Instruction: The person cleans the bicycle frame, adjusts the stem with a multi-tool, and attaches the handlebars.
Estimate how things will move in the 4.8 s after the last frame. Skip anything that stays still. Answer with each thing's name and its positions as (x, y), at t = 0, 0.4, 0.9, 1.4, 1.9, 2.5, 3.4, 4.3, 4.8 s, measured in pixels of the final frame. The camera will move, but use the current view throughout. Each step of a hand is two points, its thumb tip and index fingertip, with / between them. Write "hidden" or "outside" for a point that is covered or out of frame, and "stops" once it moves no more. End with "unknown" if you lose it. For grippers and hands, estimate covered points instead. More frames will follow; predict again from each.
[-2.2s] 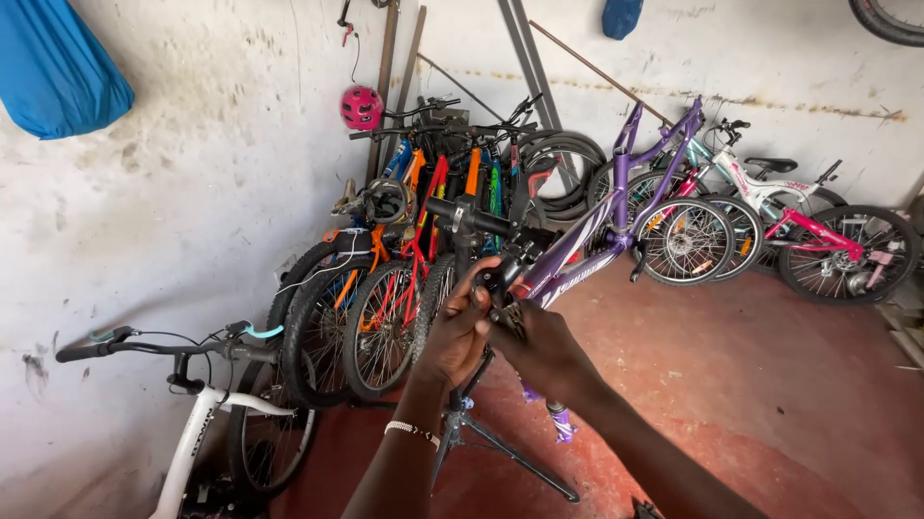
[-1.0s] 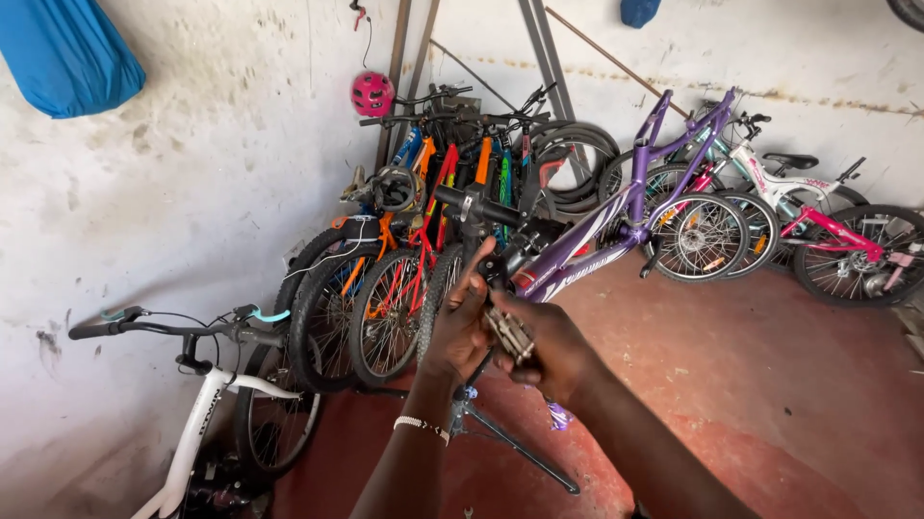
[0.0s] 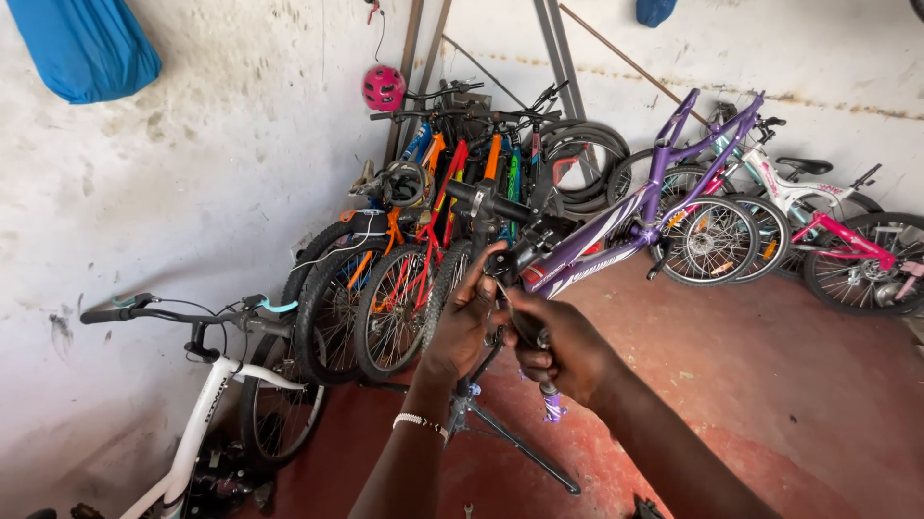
purple bicycle frame with fork and stem: (621, 228) (621, 228) (618, 230) (622, 228) (624, 227) (631, 220) (627, 218) (642, 210) (637, 218)
folding multi-tool: (528, 329) (523, 310) (510, 309) (504, 299) (512, 326) (504, 323) (494, 318) (560, 277) (539, 289)
left hand: (491, 280)/(498, 246) (493, 273)/(500, 237) (493, 282)/(496, 239) (487, 283)/(491, 242) (446, 261)/(485, 242) (516, 204)/(507, 226) (560, 244)/(523, 284) (548, 282)/(515, 271) (529, 284)/(490, 260)
right hand: (514, 281)/(511, 328) (506, 302)/(521, 329) (489, 309)/(517, 309) (504, 306)/(521, 312) (507, 274)/(493, 314) (502, 314)/(525, 287) (486, 337)/(492, 312) (542, 277)/(546, 248) (517, 296)/(520, 271)

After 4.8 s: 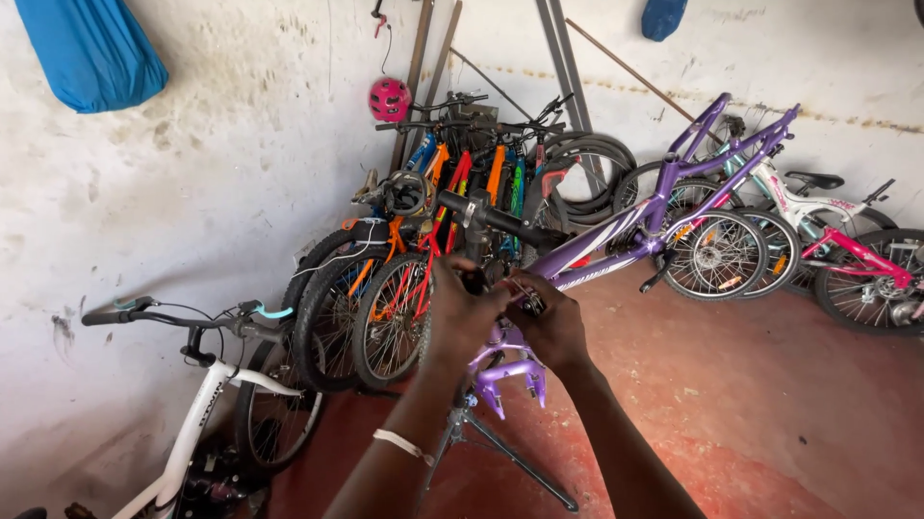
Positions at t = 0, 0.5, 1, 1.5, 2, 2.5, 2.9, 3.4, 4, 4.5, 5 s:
purple bicycle frame with fork and stem: (624, 231) (633, 227) (624, 227) (626, 226) (625, 227) (627, 225) (632, 225) (627, 222) (606, 212) (624, 210) (649, 201)
folding multi-tool: (528, 300) (532, 306) (507, 307) (506, 300) (500, 307) (503, 306) (510, 300) (582, 310) (615, 300) (649, 243) (648, 231)
left hand: (516, 295)/(479, 269) (475, 304)/(496, 265) (472, 297)/(500, 266) (477, 309)/(500, 268) (485, 318)/(496, 276) (484, 317)/(500, 276) (484, 313)/(500, 274) (474, 291)/(500, 268) (471, 293)/(490, 264) (474, 309)/(486, 256) (509, 346)/(487, 292)
right hand: (505, 306)/(509, 281) (507, 306)/(513, 310) (496, 309)/(506, 308) (495, 305)/(511, 299) (496, 306)/(513, 291) (494, 307)/(511, 296) (496, 296)/(501, 304) (561, 297)/(557, 317) (627, 261)/(613, 267) (655, 205)/(631, 209) (649, 199)/(636, 196)

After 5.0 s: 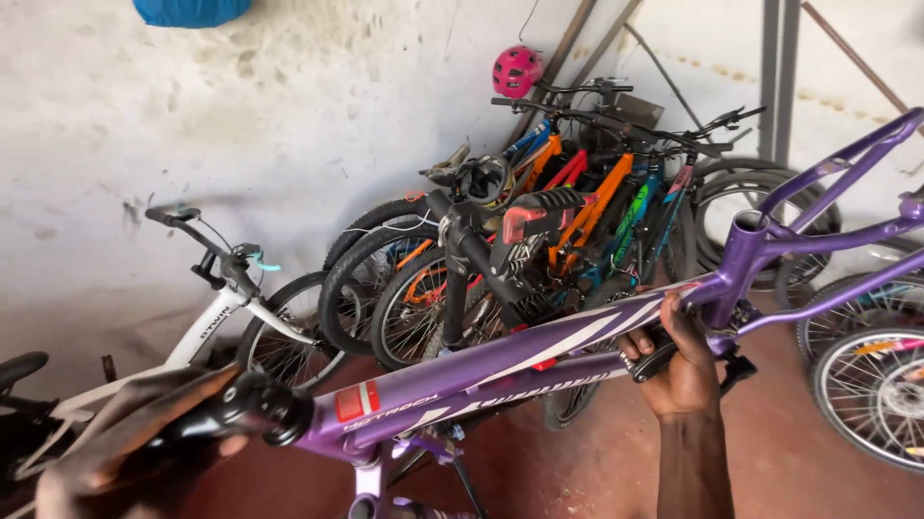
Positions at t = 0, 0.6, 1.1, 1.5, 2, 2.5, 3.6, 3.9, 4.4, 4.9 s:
purple bicycle frame with fork and stem: (592, 329) (575, 325) (589, 314) (584, 312) (627, 311) stops
folding multi-tool: (651, 358) (622, 345) (628, 344) (651, 347) (701, 424) outside outside outside outside outside
left hand: (241, 459)/(225, 373) outside/(151, 431) (158, 494)/(42, 409) unknown
right hand: (673, 308)/(658, 294) (652, 282)/(622, 270) (650, 283)/(623, 279) (680, 291)/(652, 298) (784, 393)/(707, 368) outside outside outside outside outside

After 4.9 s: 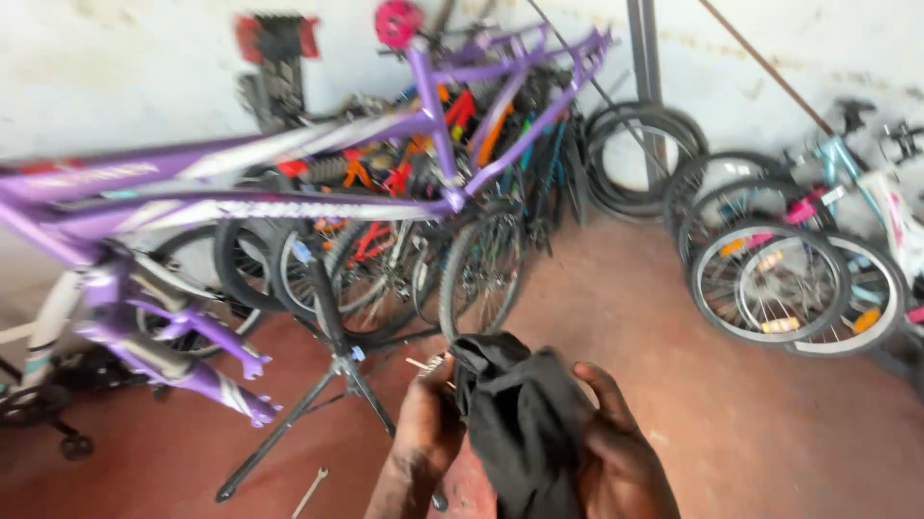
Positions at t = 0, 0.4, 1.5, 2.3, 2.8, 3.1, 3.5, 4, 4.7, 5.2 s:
purple bicycle frame with fork and stem: (310, 151) (310, 151) (332, 168) (357, 161) (321, 161) (310, 142) (302, 159) (324, 163) (346, 189) (358, 196)
folding multi-tool: (436, 369) (413, 284) (108, 349) (116, 315) (123, 348) (116, 325) (115, 340) (125, 334) (135, 339) (134, 333)
black cloth rag: (520, 418) (447, 296) (312, 256) (273, 271) (373, 239) (376, 217) (391, 236) (353, 258) (356, 265) (348, 252)
left hand: (451, 362)/(463, 355) (425, 272)/(446, 271) (154, 316)/(122, 302) (153, 276)/(139, 290) (157, 309)/(132, 322) (154, 283)/(142, 298) (155, 299)/(140, 316) (166, 297)/(155, 309) (175, 299)/(164, 313) (173, 298)/(169, 310)
right hand: (579, 424)/(575, 370) (453, 274)/(444, 238) (183, 221)/(186, 205) (175, 230)/(210, 215) (400, 164)/(392, 154) (251, 193)/(255, 178) (389, 160)/(385, 148) (316, 278)/(310, 235) (415, 242)/(407, 260) (465, 239)/(455, 236)

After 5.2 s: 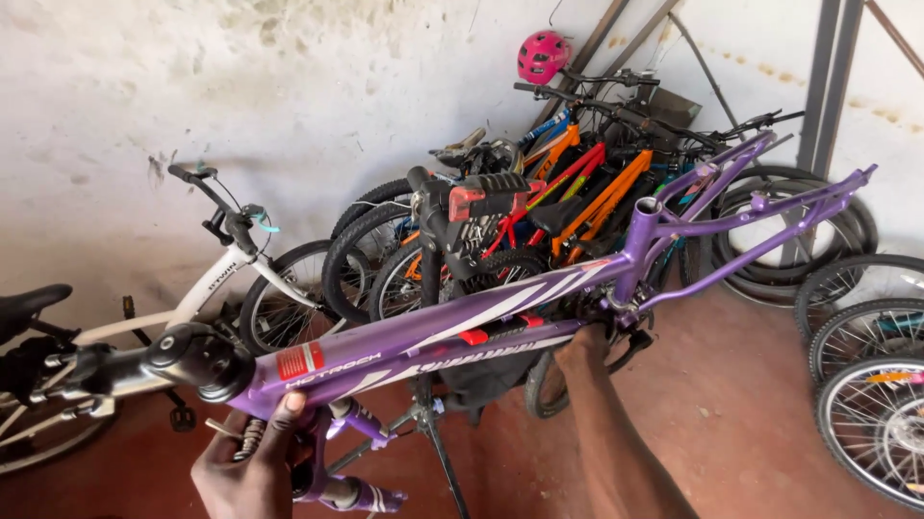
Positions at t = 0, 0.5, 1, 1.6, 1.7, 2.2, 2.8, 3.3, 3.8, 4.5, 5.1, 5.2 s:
purple bicycle frame with fork and stem: (517, 303) (517, 298) (490, 306) (504, 309) (503, 312) (495, 313) (491, 310) (485, 317) (497, 314) (505, 322) stops
folding multi-tool: (250, 437) (257, 446) (242, 453) (252, 461) (252, 461) (253, 462) (258, 474) (253, 462) (224, 513) outside (455, 491) outside
black cloth rag: (491, 375) (511, 390) (440, 407) (350, 408) (326, 463) (292, 467) (304, 456) (261, 483) (355, 475) (381, 501) (391, 502) (374, 507)
left hand: (295, 400)/(288, 403) (302, 400)/(300, 408) (286, 414)/(288, 413) (300, 440)/(292, 415) (300, 445)/(291, 413) (289, 458)/(285, 413) (285, 476)/(283, 412) (284, 456)/(271, 407) (253, 476)/(254, 465) outside/(358, 458) outside outside
right hand: (597, 322)/(585, 313) (516, 355)/(510, 346) (485, 390)/(467, 375) (349, 428)/(324, 377) (329, 474)/(323, 425) (309, 505)/(283, 444) (274, 412)/(255, 386) (263, 488)/(234, 466) (344, 455)/(313, 439) (388, 500)/(381, 495) (443, 438)/(403, 455) (425, 462)/(382, 483)

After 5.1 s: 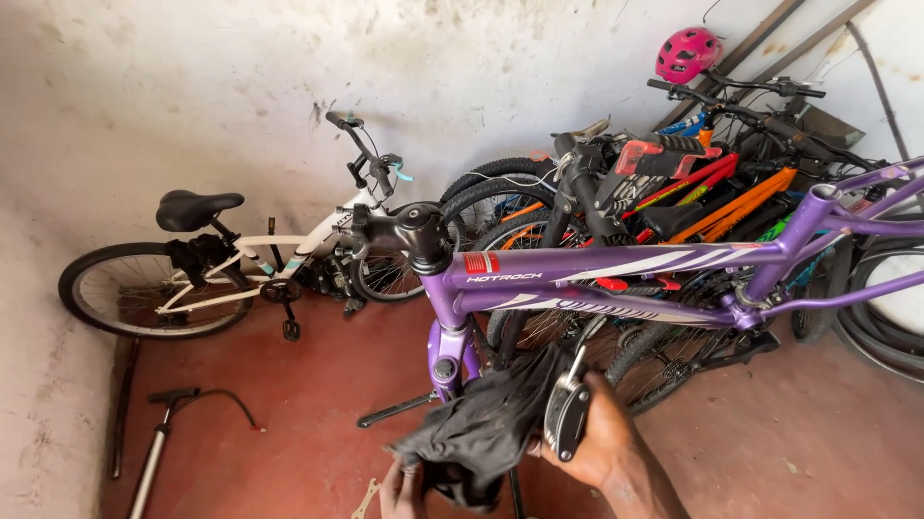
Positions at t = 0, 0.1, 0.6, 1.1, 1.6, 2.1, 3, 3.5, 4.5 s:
folding multi-tool: (566, 414) (543, 436) (467, 479) (486, 470) (515, 411) (527, 395) (493, 376) (452, 399) (447, 407)
black cloth rag: (476, 430) (464, 427) (428, 435) (410, 369) (461, 353) (434, 367) (489, 461) (484, 476) (478, 487)
left hand: (417, 461)/(426, 451) (419, 459)/(425, 430) (390, 421)/(418, 425) (371, 371)/(395, 363) (450, 358)/(439, 303) (396, 358)/(401, 340) (475, 403)/(478, 364) (423, 384)/(467, 365) (416, 380)/(462, 360)
right hand: (562, 368)/(525, 371) (543, 383)/(501, 390) (468, 432)/(445, 435) (482, 412)/(466, 426) (503, 372)/(499, 359) (513, 369)/(505, 352) (502, 339)/(476, 331) (472, 412)/(466, 366) (460, 424)/(453, 390)

